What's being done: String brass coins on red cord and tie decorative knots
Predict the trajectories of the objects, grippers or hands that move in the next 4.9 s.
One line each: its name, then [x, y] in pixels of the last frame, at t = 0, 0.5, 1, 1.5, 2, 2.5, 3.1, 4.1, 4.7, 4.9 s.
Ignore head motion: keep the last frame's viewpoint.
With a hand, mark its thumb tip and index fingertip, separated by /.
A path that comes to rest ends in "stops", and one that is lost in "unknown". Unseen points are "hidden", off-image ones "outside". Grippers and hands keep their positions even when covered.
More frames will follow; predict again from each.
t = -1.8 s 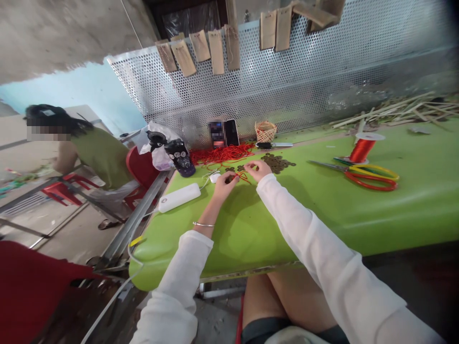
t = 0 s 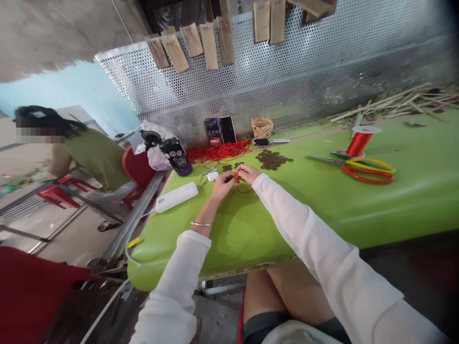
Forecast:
brass coin charm on red cord: [236, 178] [238, 178] [228, 170] [226, 169] [224, 169] [221, 170] [232, 172] [231, 178] [249, 186] [253, 181]
left hand: [239, 178]/[239, 179] [241, 178]/[240, 181] [229, 169]/[230, 173] [227, 167]/[227, 172] [224, 166]/[224, 169] [221, 165]/[222, 172] [235, 173]/[234, 172] [233, 170]/[234, 173] [247, 175]/[255, 179] [251, 172]/[259, 176]
right hand: [232, 171]/[235, 174] [242, 155]/[244, 162] [251, 155]/[251, 150] [234, 173]/[237, 175] [237, 179]/[241, 179] [238, 181]/[240, 180] [233, 170]/[233, 171] [234, 171]/[237, 172] [249, 171]/[252, 173] [253, 168]/[256, 171]

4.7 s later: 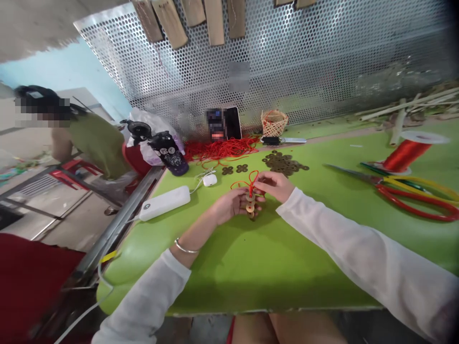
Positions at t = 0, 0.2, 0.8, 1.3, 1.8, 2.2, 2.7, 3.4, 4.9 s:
brass coin charm on red cord: [250, 204] [255, 198] [276, 178] [274, 180] [273, 177] [272, 178] [273, 180] [276, 183] [277, 182]
left hand: [249, 189]/[259, 194] [254, 184]/[264, 191] [274, 183]/[279, 184] [272, 187]/[270, 177] [266, 187]/[267, 177] [264, 188]/[267, 177] [266, 190]/[268, 178] [279, 190]/[278, 192] [279, 191]/[277, 191]
right hand: [252, 185]/[256, 186] [257, 181]/[261, 183] [285, 165]/[285, 169] [283, 172]/[287, 171] [283, 173]/[287, 170] [285, 170]/[289, 169] [284, 172]/[289, 171] [281, 180]/[285, 174] [282, 179]/[288, 170]

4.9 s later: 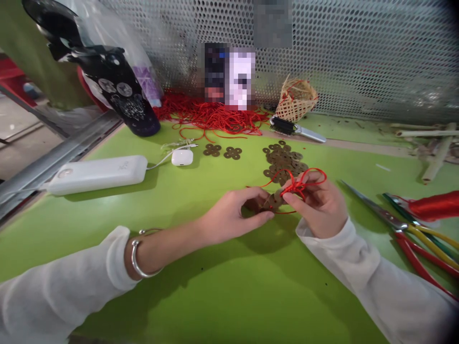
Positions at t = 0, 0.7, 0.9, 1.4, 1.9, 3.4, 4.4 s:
brass coin charm on red cord: [275, 199] [273, 213] [270, 228] [268, 222] [264, 213] [257, 191] [259, 207]
left hand: [274, 215]/[271, 212] [272, 211]/[274, 221] [278, 221]/[265, 233] [275, 226]/[276, 228] [276, 221]/[271, 227] [265, 196]/[273, 197] [264, 211]/[274, 212]
right hand: [284, 197]/[298, 187] [278, 220]/[290, 218] [274, 230]/[282, 231] [273, 222]/[277, 213] [279, 223]/[278, 208] [266, 221]/[264, 225] [278, 209]/[270, 205]

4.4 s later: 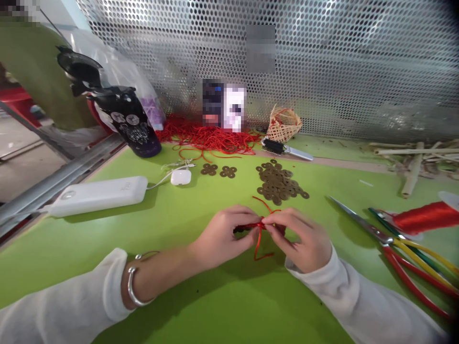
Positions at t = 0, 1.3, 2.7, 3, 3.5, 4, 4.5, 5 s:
brass coin charm on red cord: [253, 226] [256, 229] [245, 207] [254, 224] [255, 222] [251, 216] [257, 227] [260, 223]
left hand: [258, 230]/[268, 230] [261, 234]/[266, 237] [254, 212]/[256, 212] [262, 230]/[266, 231] [261, 229]/[264, 227] [258, 222]/[257, 219] [260, 232]/[264, 227] [264, 231]/[262, 223]
right hand: [271, 227]/[263, 224] [292, 197]/[292, 196] [272, 229]/[273, 237] [271, 221]/[260, 216] [270, 219]/[269, 221] [276, 211]/[266, 213] [263, 231]/[268, 224] [270, 228]/[279, 231]

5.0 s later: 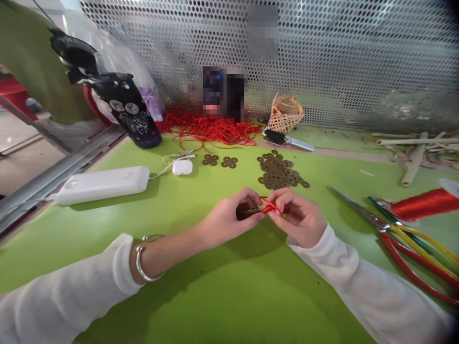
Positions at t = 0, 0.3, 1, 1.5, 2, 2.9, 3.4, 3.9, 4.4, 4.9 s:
brass coin charm on red cord: [260, 209] [259, 207] [262, 207] [261, 203] [261, 203] [255, 213] [254, 215] [255, 217] [255, 216] [248, 200]
left hand: [264, 216]/[262, 209] [262, 212]/[261, 211] [267, 211]/[261, 224] [264, 204]/[257, 221] [264, 205]/[263, 216] [259, 219]/[262, 222] [257, 220]/[262, 224] [258, 221]/[261, 224] [261, 220]/[262, 225] [260, 202]/[256, 211]
right hand: [271, 213]/[279, 216] [268, 207]/[272, 198] [270, 208]/[273, 206] [272, 210]/[268, 194] [261, 224]/[258, 228] [268, 217]/[266, 212] [266, 221]/[264, 215] [266, 222]/[268, 222] [273, 209]/[272, 209] [272, 211]/[275, 209]

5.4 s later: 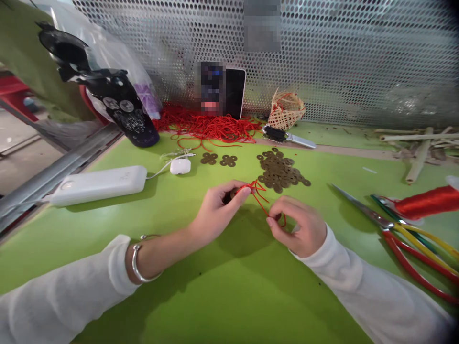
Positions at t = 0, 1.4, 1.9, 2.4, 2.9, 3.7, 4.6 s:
brass coin charm on red cord: [247, 189] [250, 203] [248, 199] [258, 203] [258, 203] [255, 206] [254, 207]
left hand: [251, 190]/[250, 196] [262, 208]/[260, 211] [259, 202]/[257, 206] [258, 201]/[262, 213] [260, 200]/[259, 211] [261, 211]/[257, 206] [258, 210]/[261, 206]
right hand: [271, 220]/[275, 227] [264, 223]/[270, 220] [268, 216]/[266, 221] [269, 208]/[258, 204] [268, 207]/[265, 208] [270, 204]/[268, 209] [269, 207]/[265, 212]

